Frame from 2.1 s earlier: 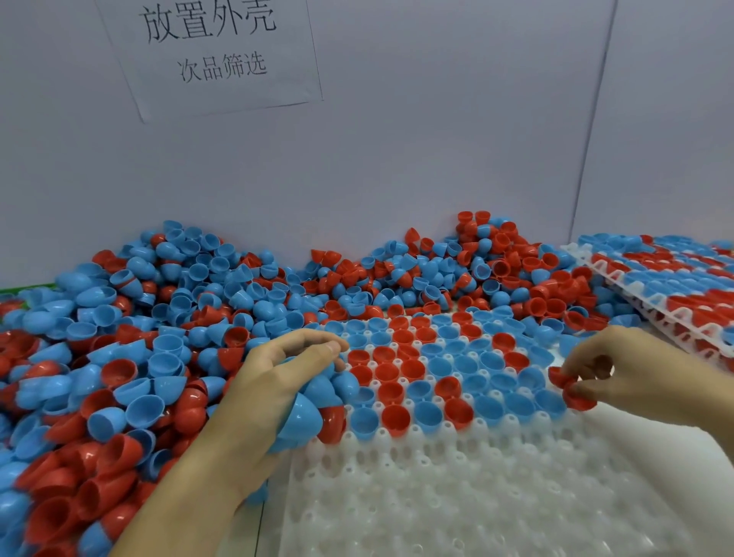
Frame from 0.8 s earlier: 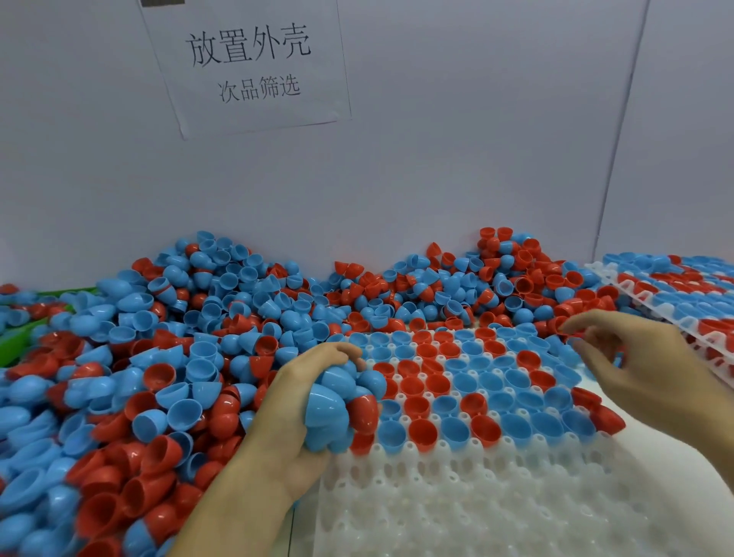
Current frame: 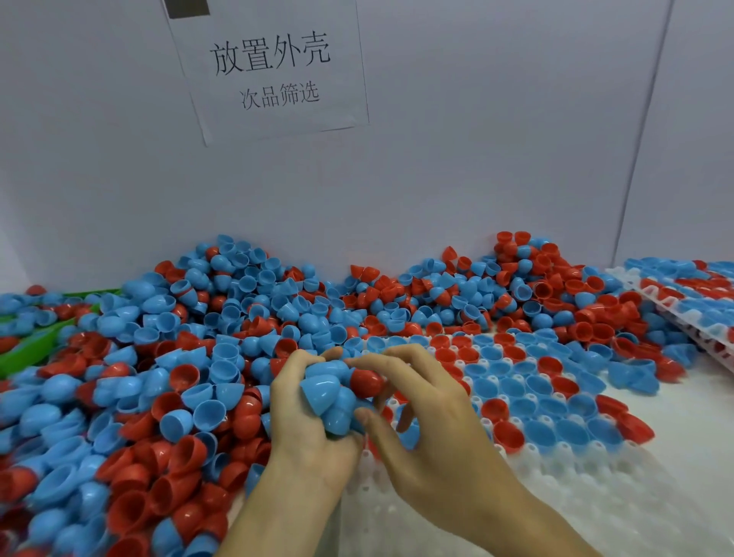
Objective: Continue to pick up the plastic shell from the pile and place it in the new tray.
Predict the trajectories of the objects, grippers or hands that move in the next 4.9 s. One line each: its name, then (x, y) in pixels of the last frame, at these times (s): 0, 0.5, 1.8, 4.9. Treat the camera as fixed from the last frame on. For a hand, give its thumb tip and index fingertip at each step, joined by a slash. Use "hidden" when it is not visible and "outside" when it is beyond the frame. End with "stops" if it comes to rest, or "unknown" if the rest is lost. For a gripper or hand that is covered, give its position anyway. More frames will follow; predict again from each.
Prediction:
handful of blue and red plastic shells: (335, 394) (349, 400) (372, 430) hidden
red plastic shell: (366, 382) (384, 377) (397, 362) (347, 508)
red plastic shell: hidden (356, 383) (394, 325) (346, 474)
left hand: (342, 356)/(344, 355) (352, 356)/(346, 358) (412, 371)/(409, 386) unknown
right hand: (357, 408)/(347, 365) (391, 381)/(374, 363) (405, 347)/(384, 365) (380, 343)/(358, 353)

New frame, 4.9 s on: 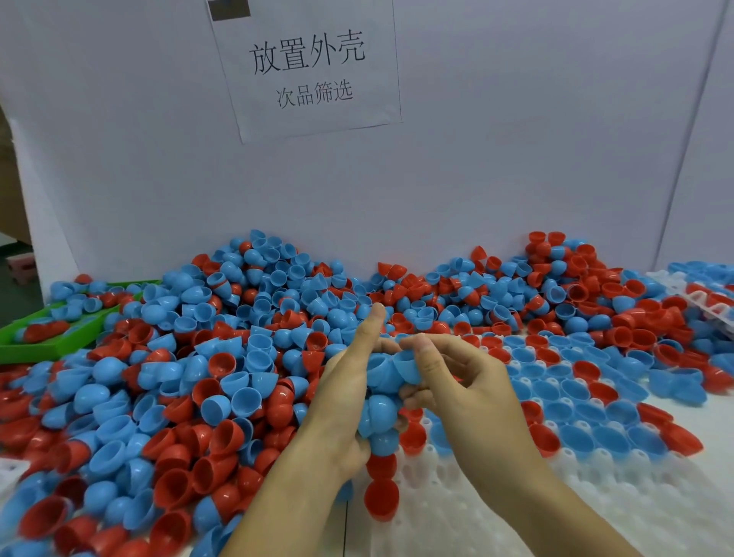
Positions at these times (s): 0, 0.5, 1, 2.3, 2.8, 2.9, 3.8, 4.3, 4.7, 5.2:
handful of blue and red plastic shells: hidden hidden (377, 415) (353, 391) (369, 404) (370, 401) (375, 410) (378, 424) (356, 401) (350, 390)
blue plastic shell: (408, 366) (434, 347) (405, 381) (419, 505) stops
blue plastic shell: hidden hidden (393, 340) (415, 467) stops
blue plastic shell: hidden hidden hidden hidden (407, 374) (409, 371) (418, 363) (420, 384) (460, 449) (458, 507)
blue plastic shell: hidden hidden hidden hidden hidden hidden (395, 335) (415, 348) (444, 419) (447, 466)
right hand: (418, 338)/(394, 347) (449, 319)/(426, 331) (409, 369)/(395, 350) (394, 413)/(392, 416) (394, 371)/(389, 373) (397, 367)/(395, 368) (398, 372)/(408, 380) (419, 376)/(413, 355) (439, 432)/(461, 439) (447, 476)/(456, 466)

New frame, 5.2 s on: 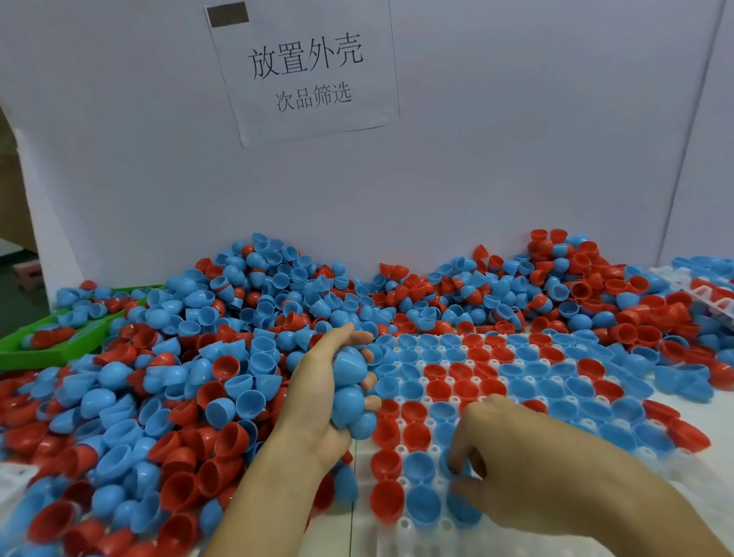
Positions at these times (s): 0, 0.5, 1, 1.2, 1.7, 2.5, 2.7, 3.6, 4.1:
handful of blue and red plastic shells: (353, 390) (375, 384) (398, 406) (395, 411) (393, 415) (390, 409) (388, 399) (402, 429) (399, 425)
blue plastic shell: hidden hidden (413, 365) (427, 358) (458, 417) (505, 509) stops
blue plastic shell: hidden hidden hidden (403, 335) (422, 344) (488, 470) stops
blue plastic shell: hidden hidden hidden hidden hidden hidden hidden (452, 351) (437, 407)
left hand: (361, 326)/(375, 340) (374, 332)/(391, 351) (425, 325)/(431, 344) (426, 338)/(432, 345) (436, 356)/(420, 342) (415, 349)/(419, 349) (392, 357)/(419, 348) (437, 349)/(436, 363) (428, 338)/(391, 400)
right hand: (452, 475)/(461, 466) (364, 412)/(372, 365) (415, 358)/(402, 367) (434, 342)/(417, 367) (424, 340)/(421, 366) (501, 485)/(486, 470) (489, 463)/(476, 455) (452, 341)/(450, 352) (425, 401)/(424, 367)

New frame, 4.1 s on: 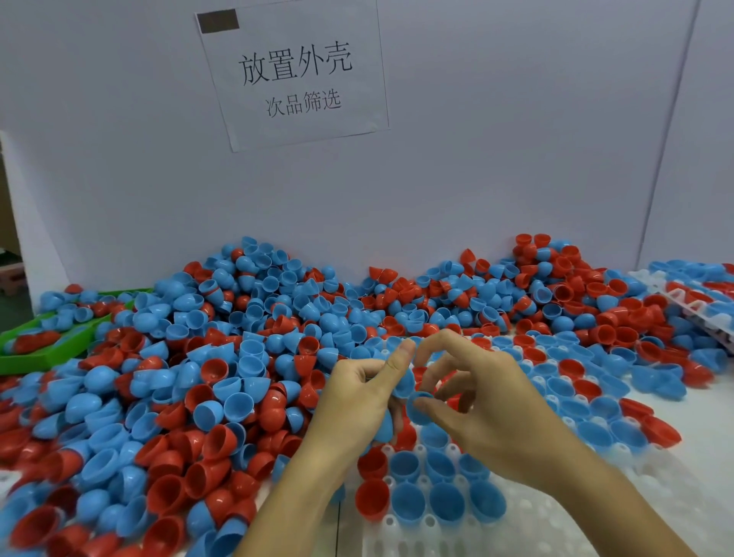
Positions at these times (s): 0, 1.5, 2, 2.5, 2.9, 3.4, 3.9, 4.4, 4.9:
handful of blue and red plastic shells: (384, 425) (377, 414) (406, 421) hidden hidden hidden hidden hidden hidden
blue plastic shell: (421, 407) (525, 503) (525, 503) (525, 503) (525, 503) (525, 503) (525, 503) (525, 503) hidden
blue plastic shell: (404, 382) (507, 466) stops
blue plastic shell: hidden hidden hidden (442, 383) (470, 396) (562, 501) (565, 502) (565, 502) hidden
blue plastic shell: hidden hidden hidden (415, 364) (456, 364) (541, 467) stops
left hand: (413, 340)/(378, 401) (394, 352)/(410, 372) (422, 350)/(438, 351) (429, 356)/(411, 348) (440, 354)/(438, 350) (409, 342)/(409, 343) (392, 351)/(403, 359) (371, 330)/(355, 384) (282, 358)/(282, 369)
right hand: (410, 402)/(408, 368) (487, 436)/(477, 430) (410, 402)/(415, 391) (444, 371)/(438, 372) (465, 384)/(465, 386) (541, 492)/(524, 466) (487, 376)/(473, 378) (512, 406)/(493, 394) (512, 391)/(499, 385)

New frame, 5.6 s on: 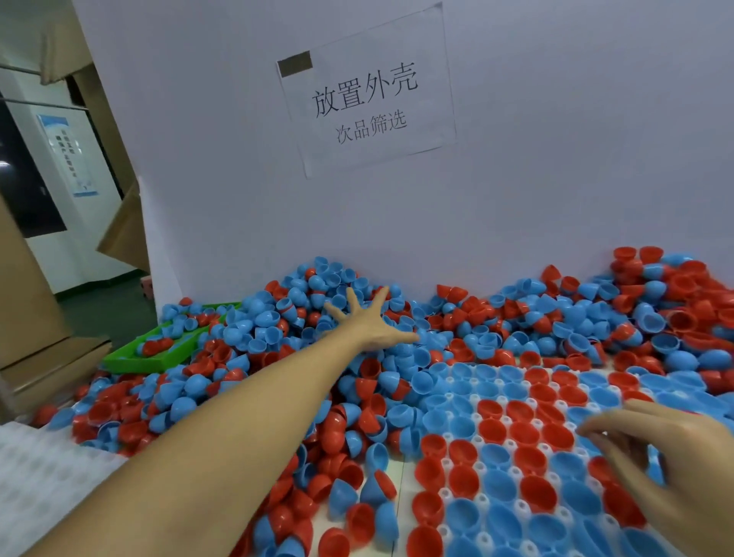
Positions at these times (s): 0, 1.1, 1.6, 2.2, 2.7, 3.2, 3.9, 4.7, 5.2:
large handful of blue and red plastic shells: hidden (359, 299) (370, 293) (346, 322) (379, 381) (420, 397) (421, 406) (384, 402) (388, 401)
red plastic shell: hidden hidden (381, 277) (342, 295) (378, 338) (431, 355) (457, 375) (487, 409) hidden
left hand: (419, 338)/(384, 288) (377, 316)/(361, 313) (386, 272)/(381, 284) (344, 281)/(359, 296) (383, 324)/(402, 346) (429, 337)/(449, 361) (438, 358)/(452, 345) (391, 344)/(398, 348) unknown
right hand: (602, 489)/(577, 465) (599, 478)/(579, 459) (597, 469)/(576, 457) (603, 476)/(575, 459) (594, 461)/(569, 452) (524, 408)/(509, 388) (454, 385)/(460, 361) (480, 402)/(468, 403) unknown

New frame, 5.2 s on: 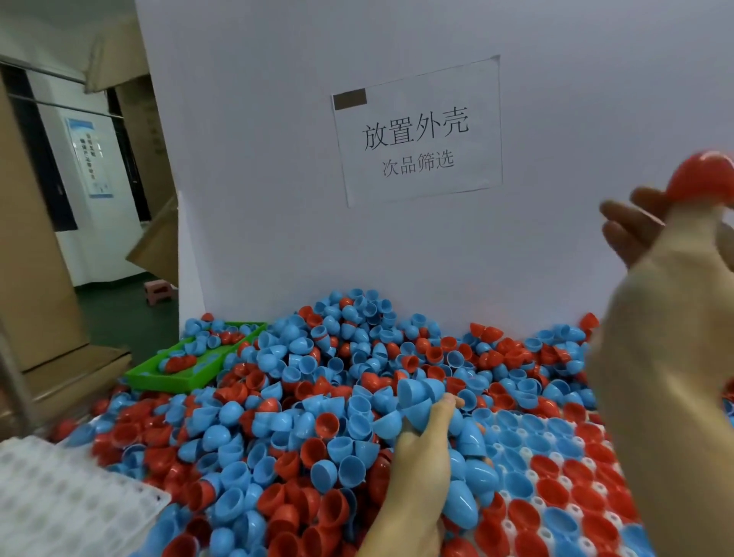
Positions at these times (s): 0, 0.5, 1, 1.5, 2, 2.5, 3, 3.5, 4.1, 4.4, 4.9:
large handful of blue and red plastic shells: (447, 453) (450, 452) (463, 467) (461, 454) (447, 458) (456, 462) (454, 466) (467, 467) (476, 474) (492, 478) (491, 486)
blue plastic shell: hidden hidden (451, 406) (492, 379) (494, 422) (641, 538) outside outside outside outside hidden
blue plastic shell: hidden hidden hidden hidden (470, 406) (613, 499) outside outside outside outside hidden

